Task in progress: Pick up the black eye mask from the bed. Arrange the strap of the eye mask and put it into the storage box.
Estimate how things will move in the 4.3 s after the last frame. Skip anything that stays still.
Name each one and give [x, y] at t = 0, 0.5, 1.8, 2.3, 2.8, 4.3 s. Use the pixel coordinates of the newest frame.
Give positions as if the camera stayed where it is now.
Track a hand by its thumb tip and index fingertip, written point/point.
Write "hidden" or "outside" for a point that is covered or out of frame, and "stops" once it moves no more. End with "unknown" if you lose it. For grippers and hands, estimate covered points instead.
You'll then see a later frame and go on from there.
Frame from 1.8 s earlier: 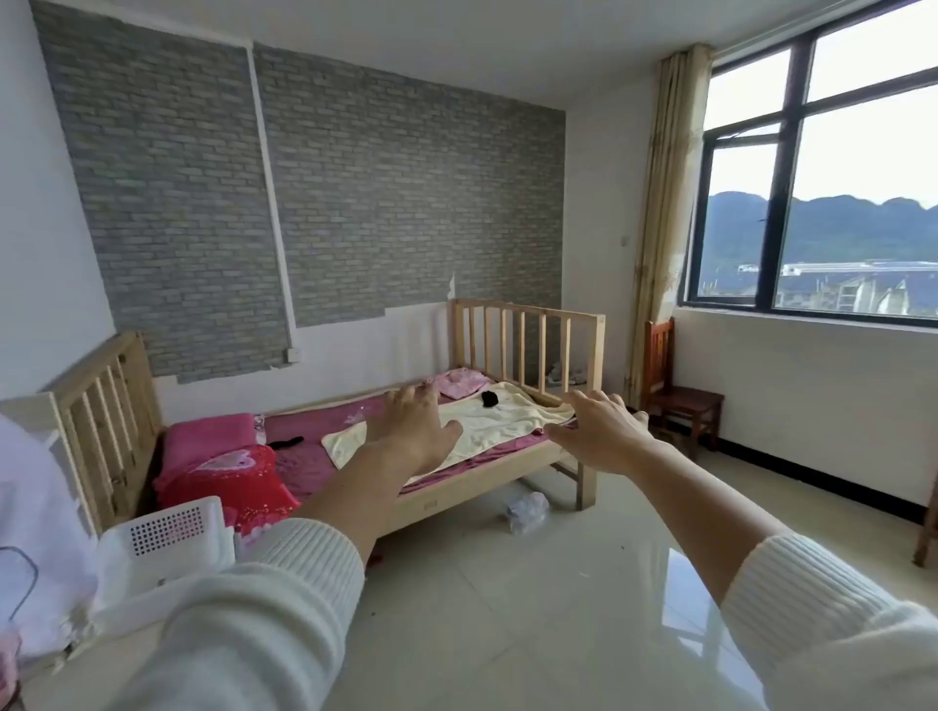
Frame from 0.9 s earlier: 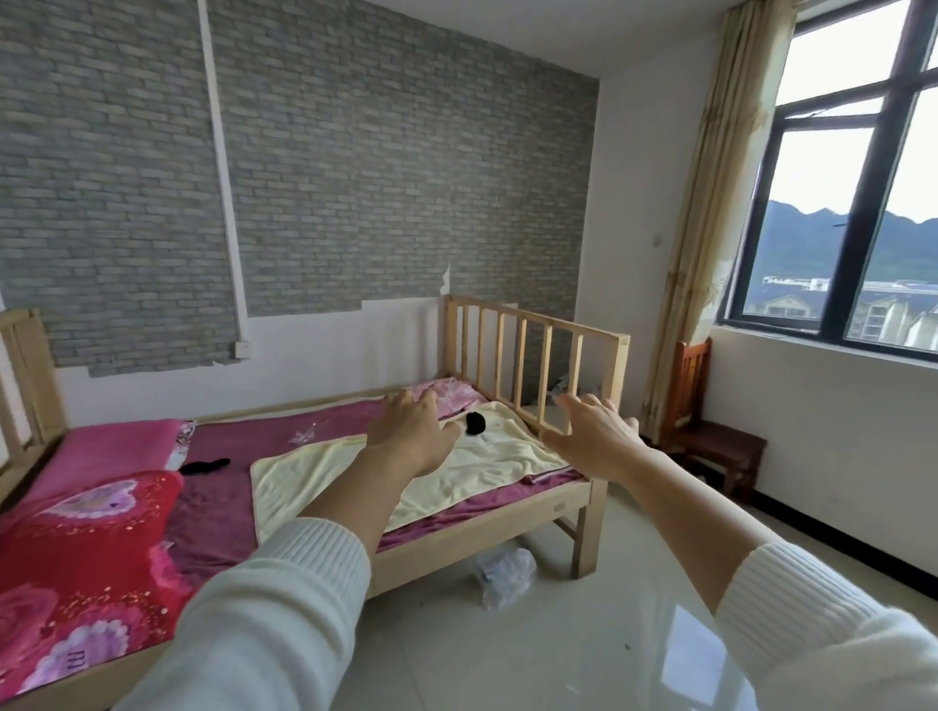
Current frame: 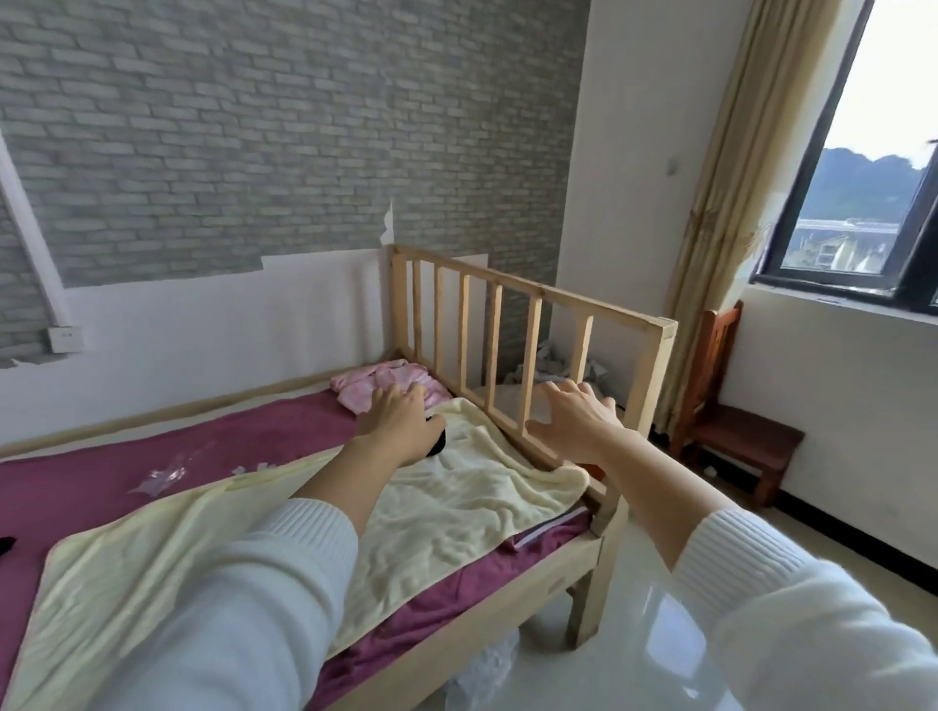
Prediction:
black and purple eye mask: [438, 441] [438, 441] [433, 423] [433, 412] [434, 392] [407, 369]
left hand: [438, 416]/[420, 397] [451, 375]/[438, 369] [424, 437]/[419, 441] [425, 415]/[426, 409] [418, 394]/[422, 386] [396, 378]/[390, 380]
right hand: [522, 422]/[535, 383] [500, 381]/[506, 367] [444, 426]/[439, 427] [441, 396]/[444, 390] [448, 379]/[448, 378] [448, 325]/[443, 330]

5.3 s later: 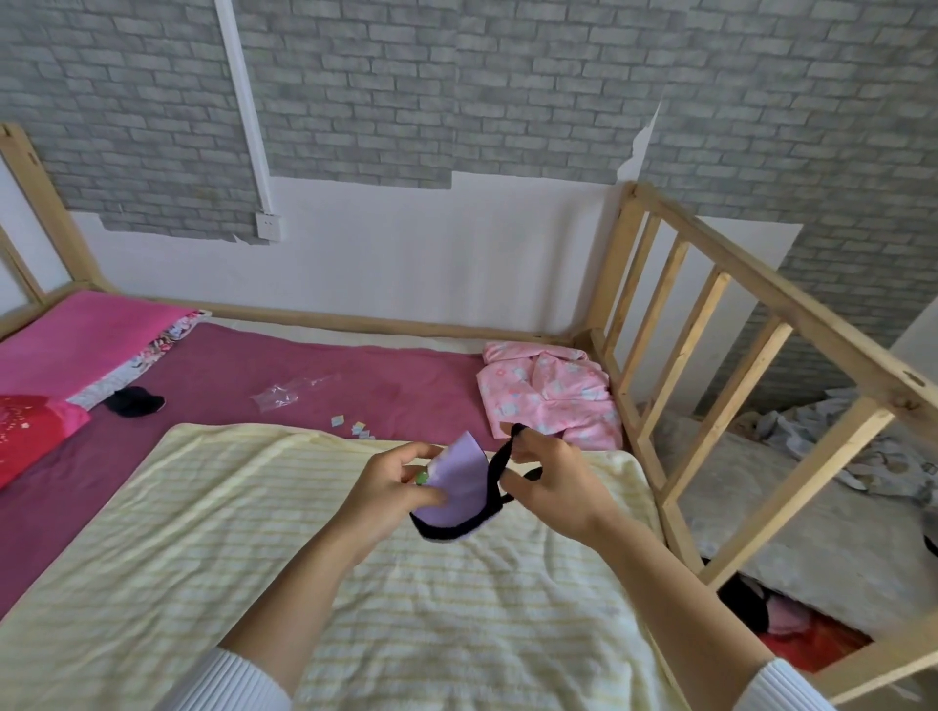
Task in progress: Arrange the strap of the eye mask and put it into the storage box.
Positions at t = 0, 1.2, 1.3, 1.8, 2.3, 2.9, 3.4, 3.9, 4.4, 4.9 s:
black and purple eye mask: [460, 490] [483, 468] [479, 462] [519, 451] [372, 557] outside hidden hidden hidden hidden
left hand: [449, 498]/[455, 462] [449, 455]/[452, 464] [448, 455]/[451, 466] [505, 510]/[500, 505] [330, 581]/[339, 577] outside unknown
right hand: [502, 477]/[500, 454] [501, 482]/[505, 486] [496, 484]/[494, 488] [504, 474]/[503, 476] [390, 567]/[391, 565] outside unknown

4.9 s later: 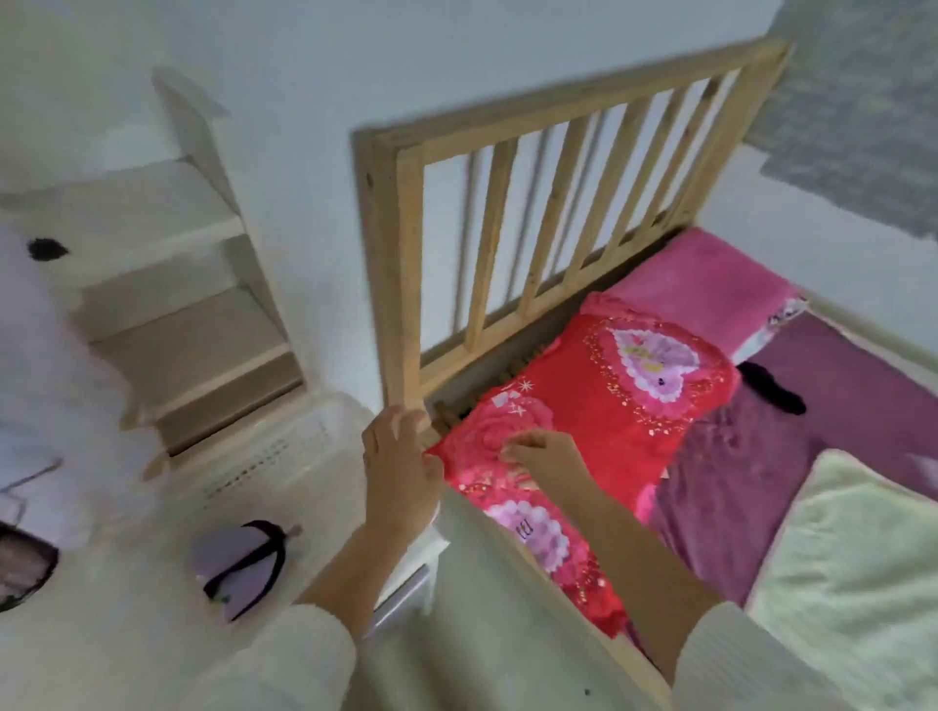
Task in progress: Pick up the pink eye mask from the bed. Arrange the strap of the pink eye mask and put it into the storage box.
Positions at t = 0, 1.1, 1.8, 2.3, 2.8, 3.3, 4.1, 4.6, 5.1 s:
pink and black eye mask: [771, 388] [771, 388] [774, 381] [833, 400] [906, 465] outside outside outside outside
left hand: [425, 460]/[420, 416] [764, 423]/[754, 407] [737, 448]/[718, 421] [818, 395]/[810, 409] [860, 471]/[881, 451] outside outside outside outside
right hand: [509, 459]/[502, 455] [836, 434]/[832, 430] [799, 406]/[792, 407] [861, 424]/[853, 427] [935, 478]/outside outside outside outside outside

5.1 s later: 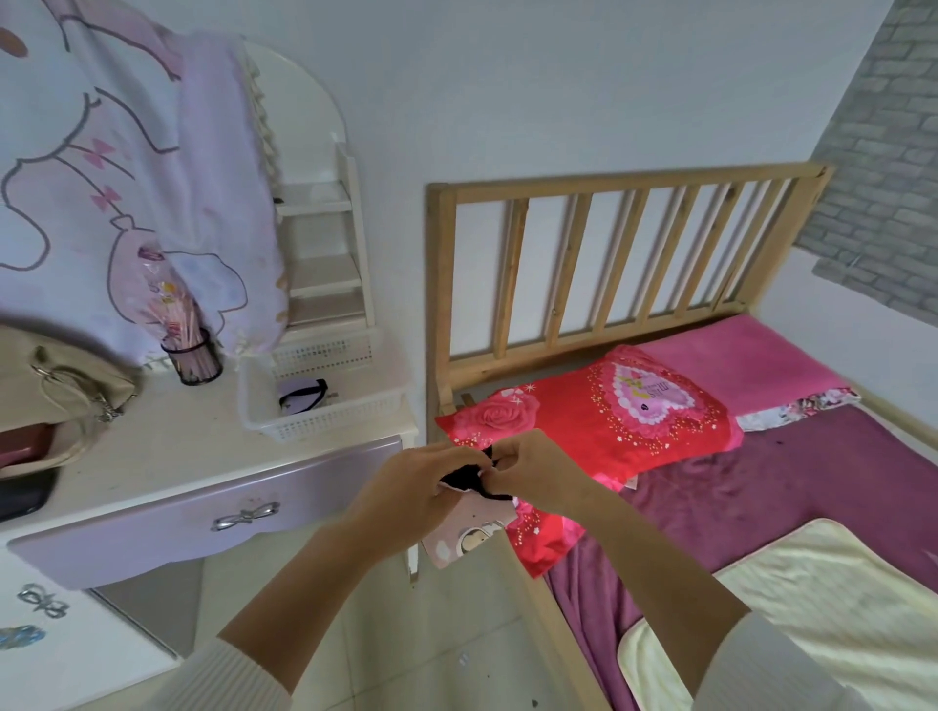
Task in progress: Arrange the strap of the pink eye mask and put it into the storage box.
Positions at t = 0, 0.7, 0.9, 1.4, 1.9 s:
pink and black eye mask: [469, 516] [431, 456] [404, 449] [332, 444] [358, 371]
left hand: [460, 479]/[490, 459] [402, 437]/[402, 424] [378, 434]/[375, 419] [304, 442]/[312, 434] [275, 394]/[267, 380]
right hand: [481, 480]/[480, 491] [472, 462]/[469, 453] [429, 450]/[421, 454] [346, 430]/[354, 436] [373, 358]/[373, 360]

